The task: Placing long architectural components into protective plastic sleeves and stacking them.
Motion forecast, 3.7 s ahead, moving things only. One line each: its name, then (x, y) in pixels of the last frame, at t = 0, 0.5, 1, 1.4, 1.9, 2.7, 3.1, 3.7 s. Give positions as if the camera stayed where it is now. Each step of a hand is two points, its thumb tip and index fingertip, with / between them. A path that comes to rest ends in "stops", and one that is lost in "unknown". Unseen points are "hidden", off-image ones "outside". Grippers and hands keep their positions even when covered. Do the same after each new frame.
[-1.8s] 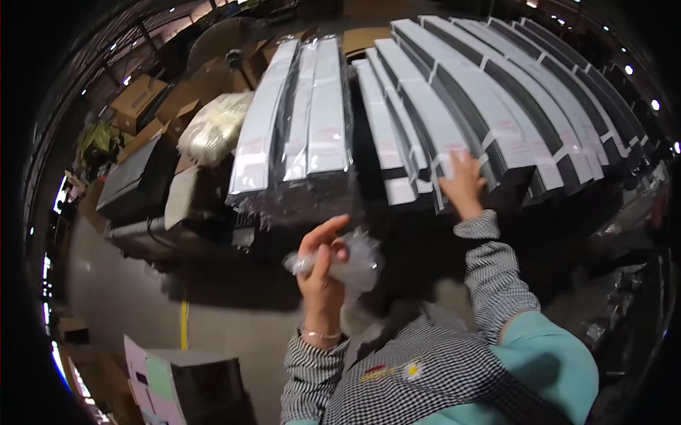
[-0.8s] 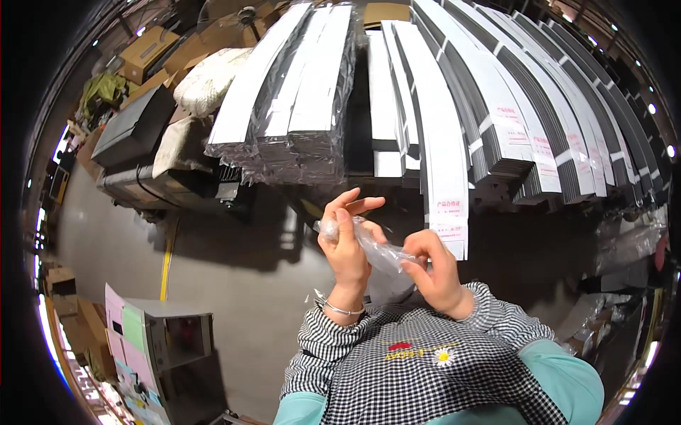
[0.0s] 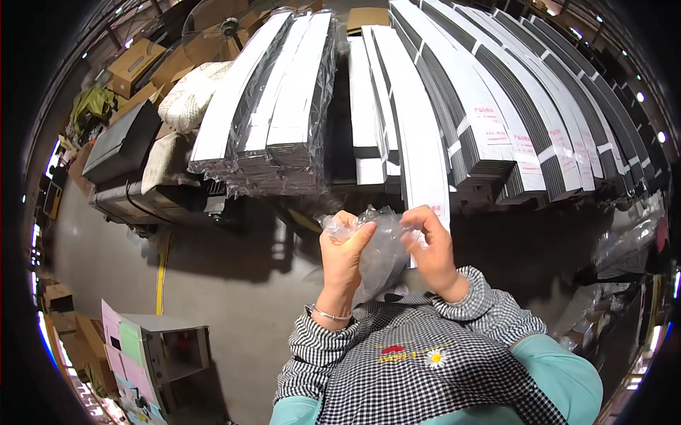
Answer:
bunch of clear plastic sleeves: (378, 250) (397, 274) (404, 301) (421, 286) (391, 256) (388, 261) (358, 301) (340, 272)
bundle of long white strips: (418, 127) (418, 127) (418, 127) (425, 135) (414, 128) (415, 130) (414, 146) (374, 244)
left hand: (375, 227)/(360, 230) (385, 250)/(376, 255) (388, 294)/(391, 288) (406, 265)/(410, 265) (398, 207)/(399, 207) (395, 218)/(397, 204) (373, 270)/(372, 252) (343, 249)/(347, 231)
right hand: (401, 226)/(405, 228) (437, 234)/(437, 242) (450, 295)/(448, 295) (470, 256)/(468, 258) (452, 210)/(452, 208) (446, 210)/(439, 213) (418, 253)/(413, 249) (409, 229)/(410, 221)

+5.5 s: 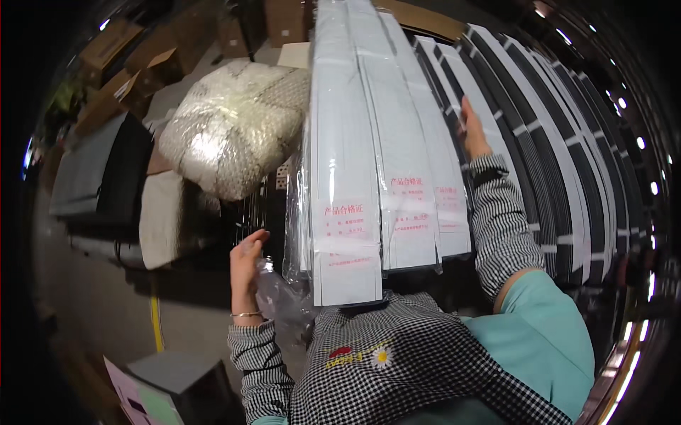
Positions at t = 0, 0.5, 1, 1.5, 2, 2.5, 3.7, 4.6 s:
bunch of clear plastic sleeves: (283, 303) (295, 307) (324, 320) (395, 330) (468, 366) (494, 388) (447, 345) (471, 329)
bundle of long white strips: (343, 149) (339, 144) (337, 132) (316, 117) stops
bundle of long white strips: (487, 150) (487, 150) (487, 150) (487, 150) (508, 174) (538, 273) (538, 273) (548, 247)
left hand: (256, 247)/(257, 237) (303, 246)/(308, 236) (313, 287)/(292, 264) (356, 331)/(347, 320) (462, 345)/(464, 330) (501, 377)/(504, 362) (458, 343)/(456, 340) (475, 307)/(480, 303)
right hand: (447, 95)/(437, 102) (442, 160)/(421, 166) (399, 147)/(405, 128) (481, 225)/(489, 202) (492, 257)/(509, 232) (494, 380)/(504, 370) (488, 336)/(485, 335) (510, 294)/(511, 291)

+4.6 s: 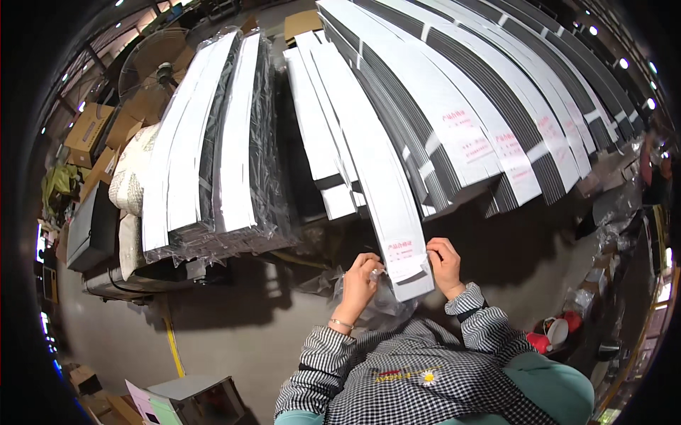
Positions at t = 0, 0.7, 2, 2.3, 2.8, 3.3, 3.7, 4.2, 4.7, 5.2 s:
bunch of clear plastic sleeves: (378, 303) (346, 274) (316, 343) (308, 379) outside (226, 354) (217, 301) (214, 278) (240, 307) (284, 344)
bundle of long white strips: (375, 159) (361, 148) (318, 253) (332, 356) outside (195, 181) (227, 121) (236, 112) (221, 125) (221, 125)
bundle of long white strips: hidden hidden (267, 173) (267, 173) (267, 173) (267, 173) (267, 173) (267, 173) (280, 101) (313, 194)
left hand: (377, 274)/(381, 269) (362, 247)/(364, 244) (323, 311)/(314, 291) (320, 343)/(305, 325) outside (169, 329)/(163, 315) (181, 282)/(170, 269) (183, 269)/(174, 261) (218, 296)/(211, 279) (253, 315)/(245, 298)
right hand: (432, 249)/(430, 245) (421, 234)/(421, 236) (376, 281)/(369, 267) (365, 315)/(368, 315) (349, 366)/(332, 333) (314, 197)/(326, 173) (245, 55)/(247, 69) (258, 64)/(264, 73) (349, 165)/(359, 137) (313, 357)/(304, 311)

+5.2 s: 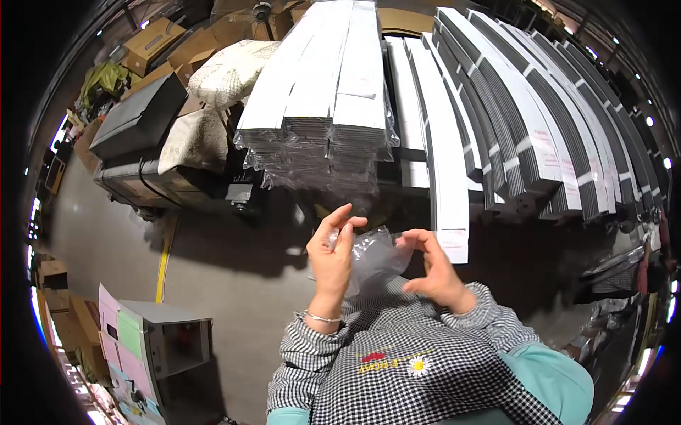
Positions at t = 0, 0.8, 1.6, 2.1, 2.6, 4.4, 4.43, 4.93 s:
bunch of clear plastic sleeves: (372, 263) (434, 309) (431, 275) (424, 251) (416, 246) (391, 414) outside (314, 299)
bundle of long white strips: (442, 138) (442, 138) (452, 144) (439, 131) (441, 142) (434, 273) (435, 286) (350, 51)
left hand: (353, 225)/(350, 207) (420, 295)/(427, 307) (435, 251)/(437, 250) (417, 223)/(418, 222) (429, 213)/(428, 219) (296, 379)/(283, 390) (268, 390)/(245, 400) (276, 282)/(272, 270)
right hand: (398, 282)/(404, 236) (488, 278)/(482, 296) (469, 251)/(467, 251) (464, 224)/(464, 219) (458, 227)/(458, 227) (416, 274)/(410, 246) (407, 270)/(399, 252) (362, 30)/(359, 25)

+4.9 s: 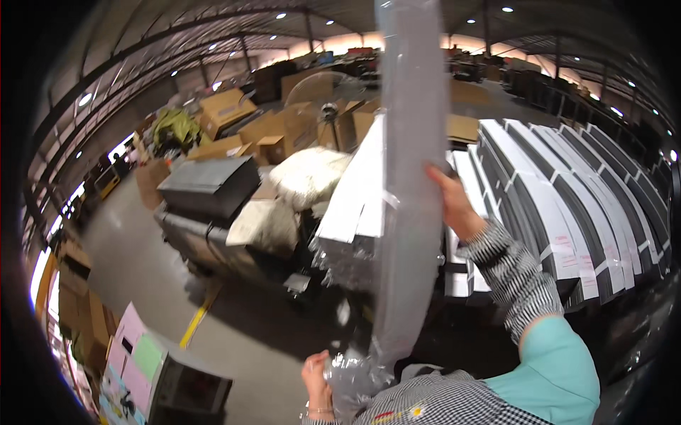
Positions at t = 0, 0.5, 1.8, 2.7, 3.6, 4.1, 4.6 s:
bunch of clear plastic sleeves: (353, 380) (347, 318) (419, 348) (441, 377) (433, 362) hidden hidden
bundle of long white strips: (411, 181) (357, 191) (351, 175) stops
bundle of long white strips: (470, 181) (470, 181) (470, 181) (470, 181) (476, 234) (479, 225) (462, 240)
left hand: (323, 361)/(322, 351) (328, 304)/(332, 299) (408, 315)/(406, 302) (435, 365)/(432, 369) (442, 339)/(441, 337) (447, 316)/(450, 314) (436, 313)/(439, 313)
right hand: (423, 173)/(420, 163) (379, 147)/(383, 154) (443, 350)/(444, 327) (481, 372)/(480, 379) (476, 338)/(476, 335) (485, 317)/(482, 316) (472, 310)/(468, 311)

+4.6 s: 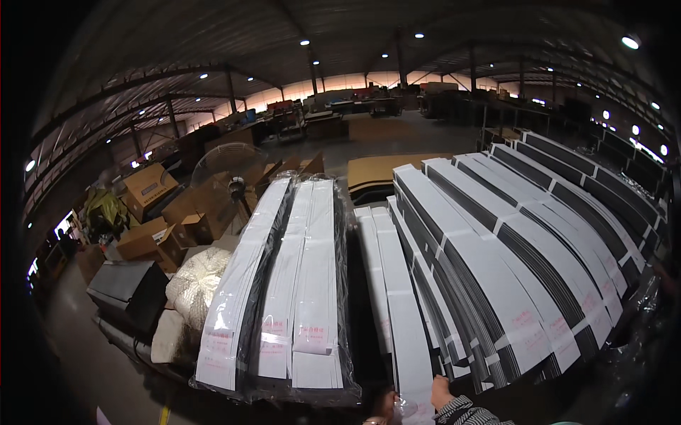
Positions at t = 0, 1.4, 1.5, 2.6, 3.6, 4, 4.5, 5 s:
bundle of long white strips: (404, 313) outside outside (342, 301) (275, 305) stops
bundle of long white strips: (373, 276) (373, 276) (373, 276) hidden (393, 268) (397, 305) (393, 363) (393, 363)
left hand: (393, 393)/(399, 389) outside outside (366, 392)/(367, 383) outside/(287, 413) outside/(291, 419) outside outside
right hand: (435, 378)/(432, 380) outside outside/(441, 424) (348, 208)/(340, 222) (410, 333)/(408, 319) (410, 371)/(413, 352) outside outside

